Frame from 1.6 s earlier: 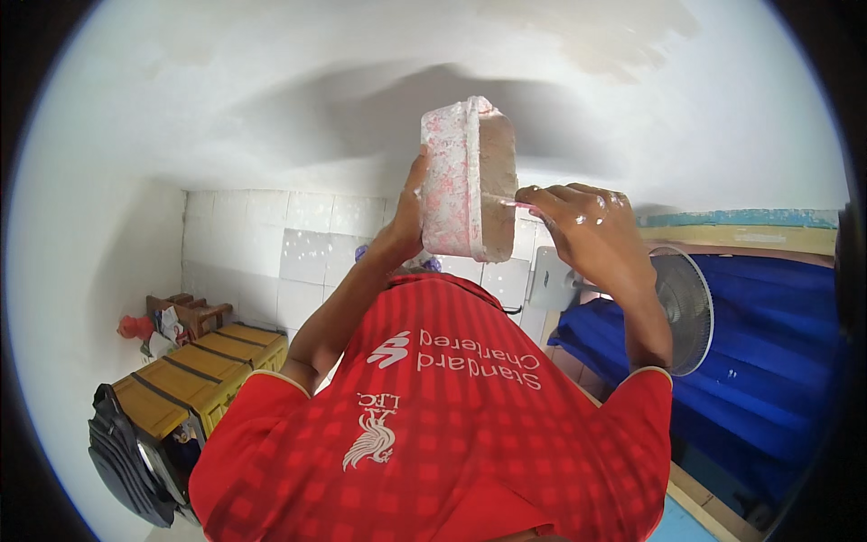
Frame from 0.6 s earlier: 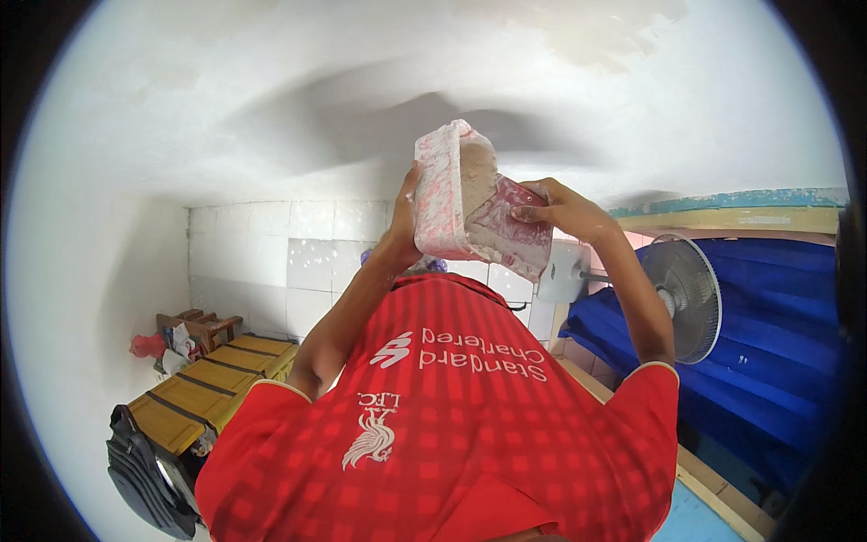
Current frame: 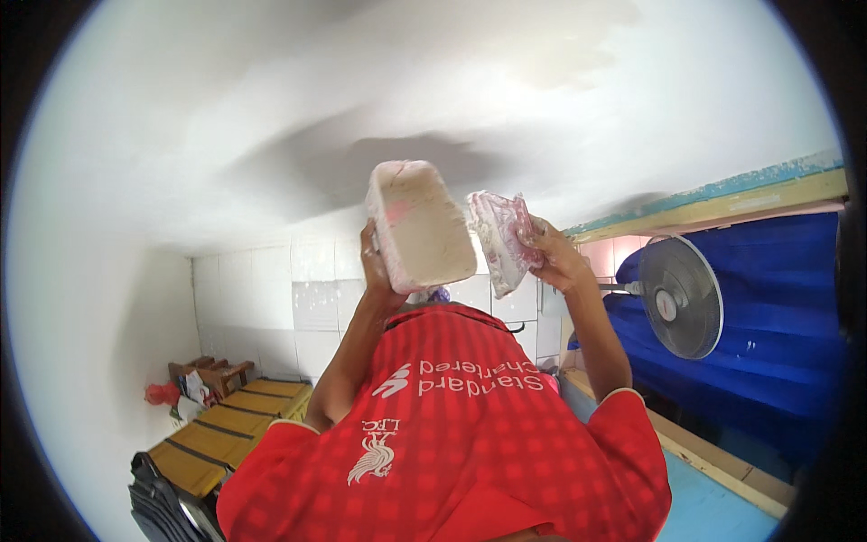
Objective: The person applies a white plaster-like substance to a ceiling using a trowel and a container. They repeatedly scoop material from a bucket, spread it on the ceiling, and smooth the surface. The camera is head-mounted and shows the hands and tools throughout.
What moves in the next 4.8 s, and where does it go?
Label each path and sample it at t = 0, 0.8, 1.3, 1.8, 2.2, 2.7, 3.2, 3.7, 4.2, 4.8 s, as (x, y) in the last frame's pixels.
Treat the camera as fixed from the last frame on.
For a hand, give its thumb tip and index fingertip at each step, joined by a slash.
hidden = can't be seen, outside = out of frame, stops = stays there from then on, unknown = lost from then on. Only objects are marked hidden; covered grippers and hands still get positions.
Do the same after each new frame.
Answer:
plaster-coated rectangular plastic tub: (420, 226) (407, 231) (395, 229) (397, 226) (395, 220) (388, 226) (393, 225) (390, 228) (389, 230) (395, 224)
red plastic plaster scraper: (503, 241) (562, 176) (678, 135) (633, 66) (607, 120) (626, 97) (601, 100) (654, 138) (645, 63) (700, 90)
left hand: (369, 219)/(409, 206) (358, 217)/(394, 197) (350, 220)/(381, 195) (388, 230)/(384, 201) (380, 223)/(380, 191) (367, 225)/(384, 198) (406, 236)/(393, 194) (353, 219)/(396, 197) (352, 223)/(387, 201) (362, 221)/(396, 200)
right hand: (521, 229)/(500, 217) (577, 195)/(567, 177) (673, 150)/(676, 139) (617, 96)/(620, 56) (605, 150)/(606, 114) (635, 113)/(627, 99) (604, 105)/(594, 104) (653, 148)/(655, 145) (637, 98)/(650, 70) (697, 107)/(708, 93)

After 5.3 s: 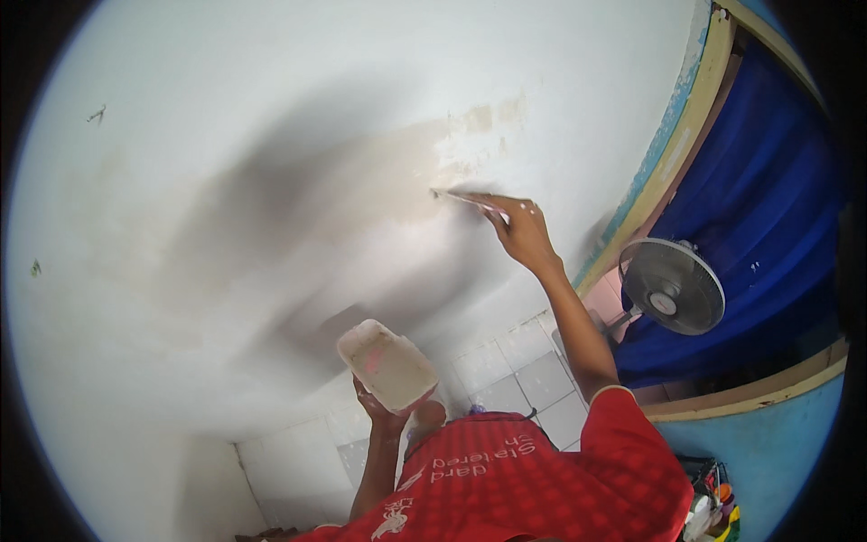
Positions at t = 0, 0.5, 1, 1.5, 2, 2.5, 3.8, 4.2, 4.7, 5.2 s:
plaster-coated rectangular plastic tub: (387, 366) (387, 369) (381, 365) (380, 370) (380, 373) (382, 373) (375, 381) (375, 372) (377, 374) (377, 379)
red plastic plaster scraper: (470, 202) (495, 153) (554, 129) (492, 191) (480, 228) (472, 179) (493, 171) (497, 234) (440, 218) (520, 223)
left hand: (366, 367)/(383, 343) (366, 368)/(378, 345) (393, 376)/(376, 339) (351, 374)/(374, 350) (350, 377)/(374, 353) (352, 377)/(372, 353) (382, 389)/(366, 362) (345, 374)/(372, 349) (345, 380)/(367, 354) (345, 383)/(369, 357)
right hand: (494, 210)/(475, 195) (499, 178)/(478, 153) (555, 143)/(557, 127) (520, 213)/(506, 191) (492, 247)/(474, 229) (487, 210)/(478, 178) (499, 197)/(484, 172) (509, 246)/(500, 224) (457, 243)/(448, 216) (523, 237)/(521, 234)

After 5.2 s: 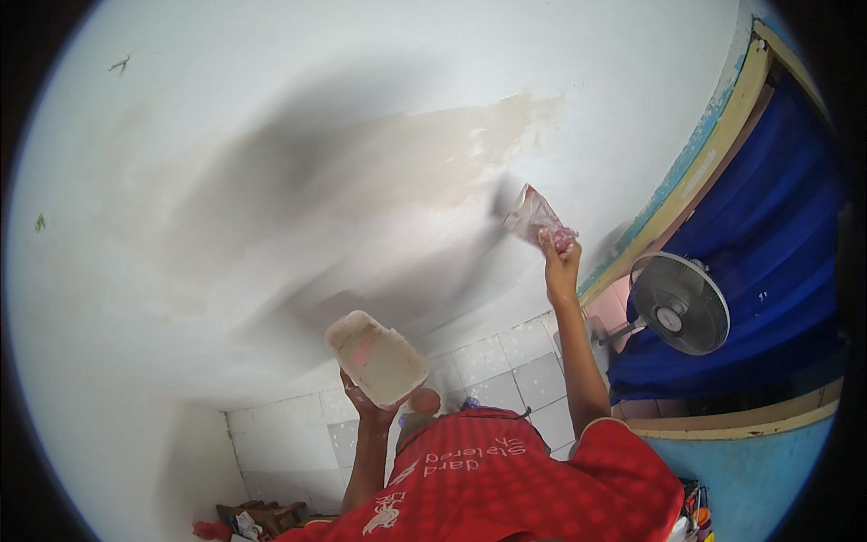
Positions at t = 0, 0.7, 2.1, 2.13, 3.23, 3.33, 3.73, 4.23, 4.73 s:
plaster-coated rectangular plastic tub: (378, 359) (368, 355) (384, 350) (384, 350) (374, 357) (371, 355) (373, 351) (362, 349) (361, 357)
red plastic plaster scraper: (538, 220) (548, 225) (519, 215) (527, 210) (481, 172) (436, 211) (522, 219) (499, 206) (542, 144)
left hand: (345, 359)/(372, 335) (344, 352)/(365, 331) (349, 349)/(381, 323) (349, 350)/(380, 324) (361, 356)/(370, 331) (350, 352)/(371, 330) (339, 349)/(372, 327) (339, 349)/(362, 326) (326, 355)/(357, 331)
right hand: (540, 233)/(537, 230) (543, 239)/(543, 223) (524, 230)/(527, 221) (524, 227)/(528, 213) (479, 200)/(486, 174) (450, 226)/(456, 205) (519, 235)/(520, 230) (504, 230)/(491, 201) (535, 176)/(541, 159)

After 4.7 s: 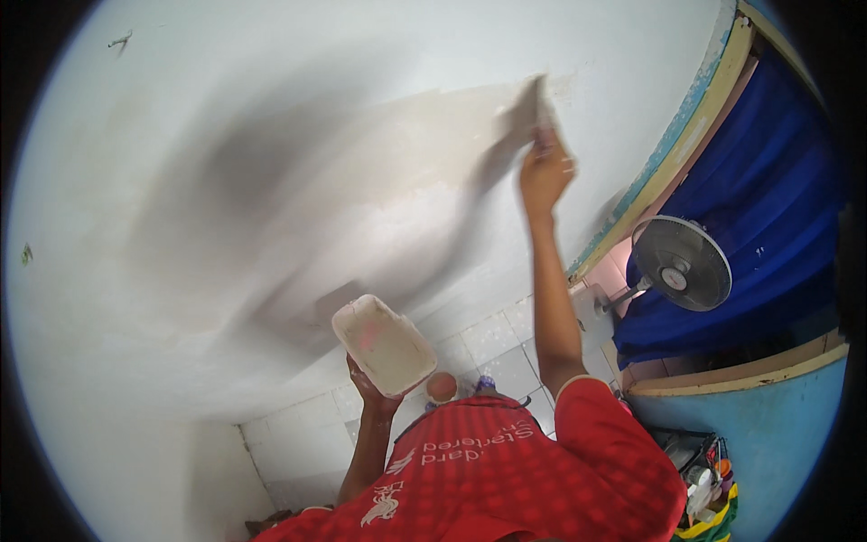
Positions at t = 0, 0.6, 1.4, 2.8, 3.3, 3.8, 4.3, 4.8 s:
plaster-coated rectangular plastic tub: (385, 346) (390, 341) (382, 342) (367, 360) (376, 354) (384, 354) (389, 353) (384, 347)
red plastic plaster scraper: (545, 115) (521, 200) (496, 208) (520, 156) (447, 213) (440, 187) (493, 229) (502, 148)
left hand: (349, 349)/(376, 320) (356, 337)/(387, 314) (354, 342)/(377, 316) (341, 359)/(364, 334) (343, 352)/(373, 330) (353, 352)/(384, 332) (353, 351)/(382, 329) (352, 347)/(379, 324)
right hand: (540, 146)/(544, 130) (525, 215)/(523, 208) (516, 222)/(498, 200) (517, 185)/(514, 173) (464, 227)/(456, 214) (456, 197)/(456, 181) (504, 238)/(504, 226) (506, 175)/(490, 152)

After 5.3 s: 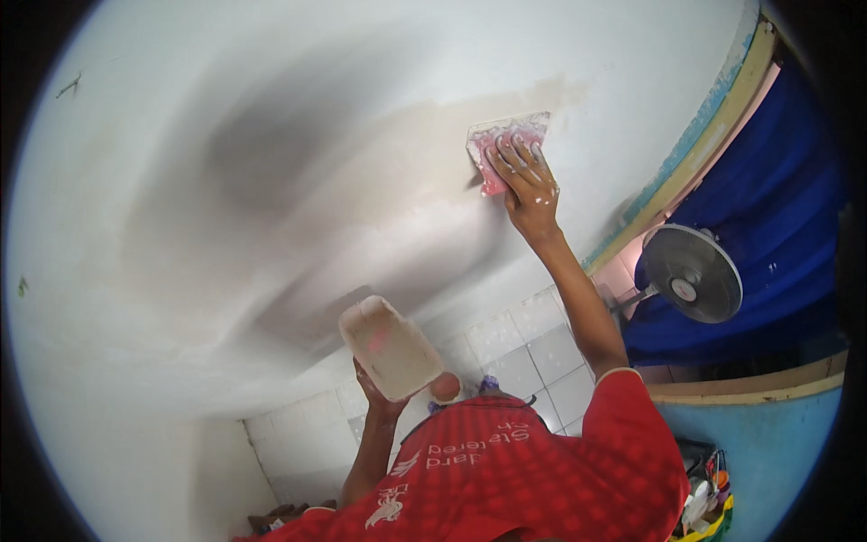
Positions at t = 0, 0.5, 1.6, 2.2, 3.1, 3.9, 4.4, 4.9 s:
red plastic plaster scraper: (507, 149) (565, 158) (549, 114) (463, 261) (505, 182) (573, 168) (479, 208) (524, 180)
left hand: (356, 348)/(385, 324) (357, 345)/(382, 319) (354, 350)/(381, 326) (357, 354)/(387, 328) (358, 355)/(385, 332) (354, 353)/(381, 330) (353, 364)/(378, 342) (357, 356)/(386, 335)
right hand: (509, 181)/(488, 153) (565, 176)/(563, 154) (539, 139)/(545, 126) (478, 270)/(478, 259) (496, 203)/(488, 180) (568, 175)/(572, 171) (486, 215)/(478, 214) (517, 191)/(520, 174)

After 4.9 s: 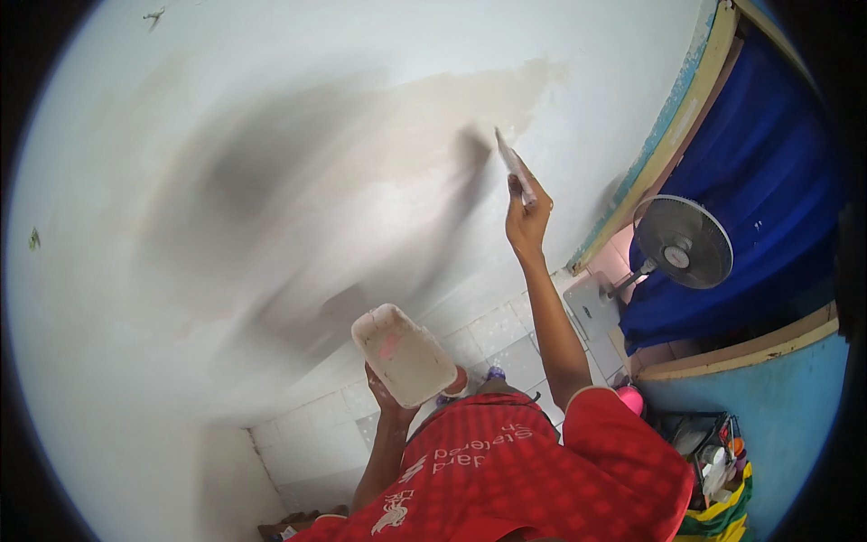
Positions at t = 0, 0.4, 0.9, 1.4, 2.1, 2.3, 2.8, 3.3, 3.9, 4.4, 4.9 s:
plaster-coated rectangular plastic tub: (404, 355) (401, 357) (401, 353) (399, 356) (396, 358) (394, 357) (385, 369) (389, 372) (431, 358) (445, 345) (442, 333)
red plastic plaster scraper: (515, 167) (472, 168) (539, 128) (483, 213) (474, 172) (466, 220) (393, 226) (460, 146) (374, 201) (439, 174) (494, 264)
left hand: (367, 357)/(393, 333) (363, 357)/(394, 333) (366, 352)/(393, 329) (364, 355)/(395, 332) (364, 359)/(390, 335) (362, 356)/(388, 335) (356, 373)/(377, 349) (363, 371)/(384, 348) (410, 356)/(420, 335) (406, 350)/(431, 325) (390, 343)/(408, 304)
right hand: (509, 178)/(510, 162) (477, 192)/(464, 164) (531, 146)/(535, 135) (493, 219)/(486, 218) (475, 195)/(464, 167) (483, 235)/(474, 211) (430, 239)/(413, 211) (470, 176)/(467, 147) (403, 218)/(383, 192) (444, 200)/(436, 176) (501, 272)/(495, 266)

